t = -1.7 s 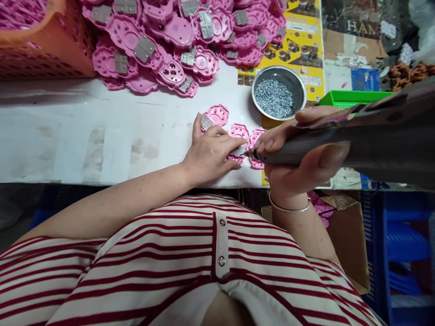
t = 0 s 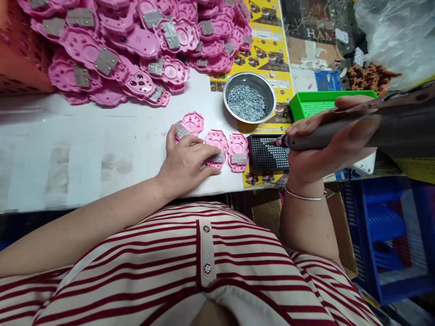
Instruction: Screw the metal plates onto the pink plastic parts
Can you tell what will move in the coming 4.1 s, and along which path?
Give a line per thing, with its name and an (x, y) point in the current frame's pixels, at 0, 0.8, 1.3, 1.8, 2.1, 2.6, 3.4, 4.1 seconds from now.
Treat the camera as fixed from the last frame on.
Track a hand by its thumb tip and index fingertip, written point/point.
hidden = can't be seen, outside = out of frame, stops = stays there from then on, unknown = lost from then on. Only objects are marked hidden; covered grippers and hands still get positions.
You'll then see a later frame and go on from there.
grey electric screwdriver: (360, 127) (323, 134) (292, 140) (293, 133) (287, 131) (321, 125) (363, 117) hidden
left hand: (220, 165)/(219, 153) (229, 164)/(228, 164) (219, 163)/(218, 151) (220, 163)/(219, 150) (219, 163)/(219, 149) (218, 161)/(218, 151) (218, 163)/(216, 152) (231, 163)/(233, 145)

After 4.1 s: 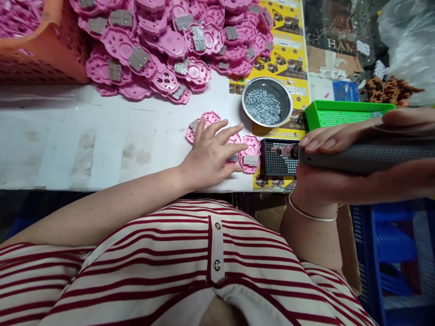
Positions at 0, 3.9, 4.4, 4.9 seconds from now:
grey electric screwdriver: hidden (390, 204) (382, 203) (357, 196)
left hand: (242, 165)/(246, 147) (249, 165)/(249, 150) (239, 167)/(244, 153) (188, 117)/(204, 103)

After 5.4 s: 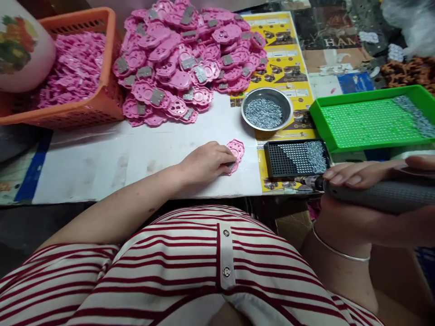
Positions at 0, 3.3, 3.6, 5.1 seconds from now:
grey electric screwdriver: hidden (345, 160) (340, 154) (336, 154)
pink plastic part with metal plate: (233, 156) (249, 166) stops
left hand: (230, 166)/(237, 162) (248, 174)/(250, 169) (249, 175)/(251, 169) (246, 172)/(250, 169)

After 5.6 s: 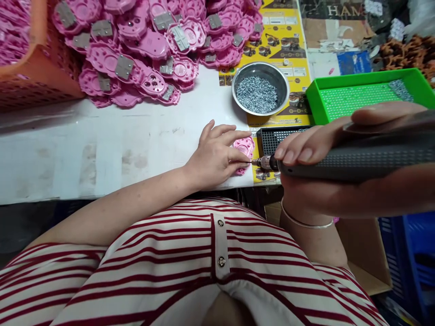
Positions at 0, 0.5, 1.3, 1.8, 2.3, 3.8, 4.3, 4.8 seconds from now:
grey electric screwdriver: (351, 144) (351, 146) (347, 131) (417, 165) outside (371, 177) (349, 163) (353, 147)
left hand: (245, 164)/(250, 160) (242, 168)/(244, 156) (243, 162)/(244, 158) (244, 162)/(242, 159) (245, 165)/(240, 161) (241, 172)/(239, 154) (243, 171)/(241, 153) (243, 170)/(244, 152)

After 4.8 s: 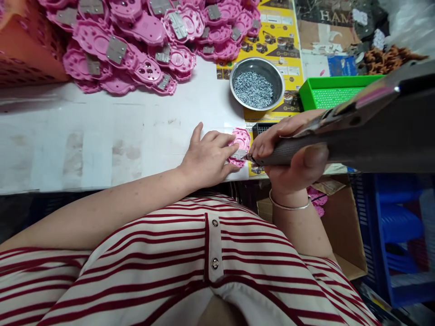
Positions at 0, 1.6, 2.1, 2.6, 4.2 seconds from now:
grey electric screwdriver: (347, 136) (349, 154) (336, 139) (357, 136) hidden
left hand: (239, 164)/(240, 146) (240, 166)/(241, 149) (241, 165)/(239, 151) (240, 165)/(240, 151) (229, 173)/(233, 169)
right hand: (299, 144)/(283, 131) (379, 166)/(334, 126) (304, 153)/(280, 118) (316, 145)/(277, 112) unknown

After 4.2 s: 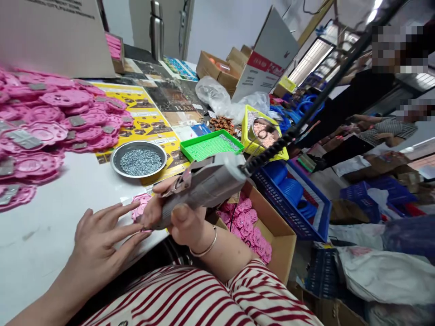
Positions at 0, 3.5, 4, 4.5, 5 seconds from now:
grey electric screwdriver: hidden (136, 180) (168, 184) (195, 188) (217, 191)
pink plastic part with metal plate: (141, 210) (142, 201) (142, 201) (142, 200) (120, 203)
left hand: (140, 232)/(147, 225) (151, 217)/(143, 198) (148, 217)/(143, 200) (151, 215)/(144, 201) (133, 218)/(116, 204)

